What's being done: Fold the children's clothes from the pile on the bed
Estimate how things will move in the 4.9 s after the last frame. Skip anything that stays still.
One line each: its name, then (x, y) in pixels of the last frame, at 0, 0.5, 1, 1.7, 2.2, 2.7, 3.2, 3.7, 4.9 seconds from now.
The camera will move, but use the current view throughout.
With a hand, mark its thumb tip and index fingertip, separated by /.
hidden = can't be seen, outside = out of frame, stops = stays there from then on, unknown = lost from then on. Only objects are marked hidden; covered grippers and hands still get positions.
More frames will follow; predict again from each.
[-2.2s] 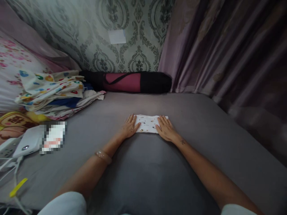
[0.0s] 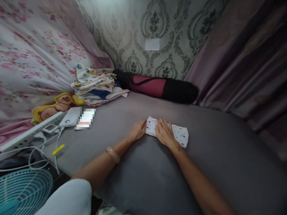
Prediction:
white baby garment with small dotted print: (167, 131) (166, 131) (167, 132) (166, 131) (166, 132) (166, 131) (166, 131) (166, 131) (155, 127)
left hand: (146, 124)/(148, 122) (144, 123)/(147, 121) (145, 122)/(147, 121) (145, 122)/(146, 120) (158, 129)/(159, 126) (165, 131)/(164, 127) (166, 130)/(165, 125) (167, 132)/(166, 125) (151, 126)/(149, 125)
right hand: (157, 127)/(157, 121) (153, 126)/(154, 120) (147, 126)/(149, 119) (152, 125)/(152, 119) (186, 135)/(188, 140) unknown

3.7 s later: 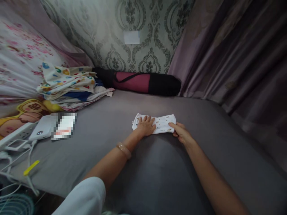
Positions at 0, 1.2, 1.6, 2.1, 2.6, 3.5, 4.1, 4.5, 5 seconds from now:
white baby garment with small dotted print: (155, 124) (144, 122) (145, 122) (141, 122) (140, 122) (142, 122) (144, 122) (139, 116) (147, 120)
left hand: (155, 125)/(154, 119) (139, 122)/(138, 121) (140, 124)/(139, 125) (134, 123)/(134, 119) (130, 121)/(131, 119) (133, 120)/(131, 124) (139, 124)/(137, 125) (137, 119)/(135, 118) (150, 134)/(154, 130)
right hand: (168, 124)/(170, 125) (146, 117)/(144, 116) (158, 115)/(156, 114) (142, 118)/(142, 112) (140, 120)/(142, 115) (143, 113)/(140, 110) (155, 114)/(149, 113) (149, 116)/(145, 116) (147, 116)/(146, 116)

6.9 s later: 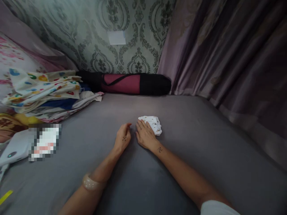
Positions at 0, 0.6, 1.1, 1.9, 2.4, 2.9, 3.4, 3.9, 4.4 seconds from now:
white baby garment with small dotted print: (151, 125) (150, 127) (151, 126) (196, 128) (229, 116) (227, 115) (224, 115) (222, 115) (227, 115)
left hand: (127, 129)/(132, 125) (137, 132)/(139, 127) (141, 136)/(142, 130) (139, 135)/(138, 129) stops
right hand: (136, 132)/(136, 124) (153, 121)/(152, 120) (152, 126)/(154, 126) (189, 128)/(187, 126) (223, 121)/(221, 117) unknown

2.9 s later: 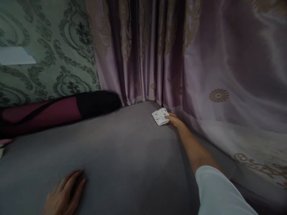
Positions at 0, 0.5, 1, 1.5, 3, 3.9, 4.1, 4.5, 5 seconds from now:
white baby garment with small dotted print: (160, 115) (161, 114) (161, 114) (162, 113) hidden hidden hidden hidden (150, 121)
cream child's shirt with colorful letter print: outside outside outside outside outside outside outside outside (24, 143)
left hand: (83, 183)/(82, 173) (83, 183)/(82, 174) (84, 182)/(81, 174) (83, 183)/(82, 173) (84, 181)/(87, 170) unknown

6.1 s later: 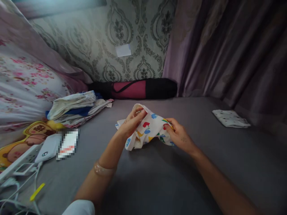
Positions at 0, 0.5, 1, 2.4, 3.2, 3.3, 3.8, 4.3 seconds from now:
cream child's shirt with colorful letter print: (148, 128) (150, 132) (143, 128) (153, 141) (154, 140) (154, 139) (151, 141) (148, 128)
left hand: (146, 111)/(144, 109) (152, 123)/(152, 124) (165, 135)/(172, 130) (118, 135)/(123, 133) (136, 117)/(142, 124) (134, 116)/(140, 123) (136, 129)/(138, 129) (129, 112)/(127, 111)
right hand: (165, 125)/(162, 122) (171, 127)/(164, 127) (163, 131)/(161, 129) (175, 130)/(176, 132) (176, 131)/(173, 129) (176, 130)/(172, 128) (174, 129)/(172, 131) (177, 113)/(174, 116)

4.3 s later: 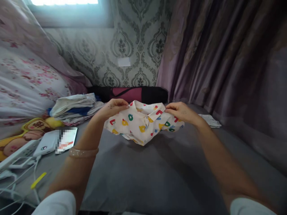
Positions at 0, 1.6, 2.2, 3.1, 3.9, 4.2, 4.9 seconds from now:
cream child's shirt with colorful letter print: (144, 123) (146, 104) (146, 97) (152, 100) (148, 100) (146, 104) (147, 102)
left hand: (131, 107)/(129, 108) (126, 65)/(126, 67) (124, 62)/(126, 64) (127, 70)/(126, 68) (129, 70)/(127, 72) (129, 73)/(125, 77) (122, 64)/(123, 65)
right hand: (166, 110)/(164, 113) (168, 68)/(168, 71) (166, 78)/(166, 83) (171, 69)/(171, 69) (170, 71)/(172, 73) (169, 71)/(168, 73) (170, 67)/(169, 69)

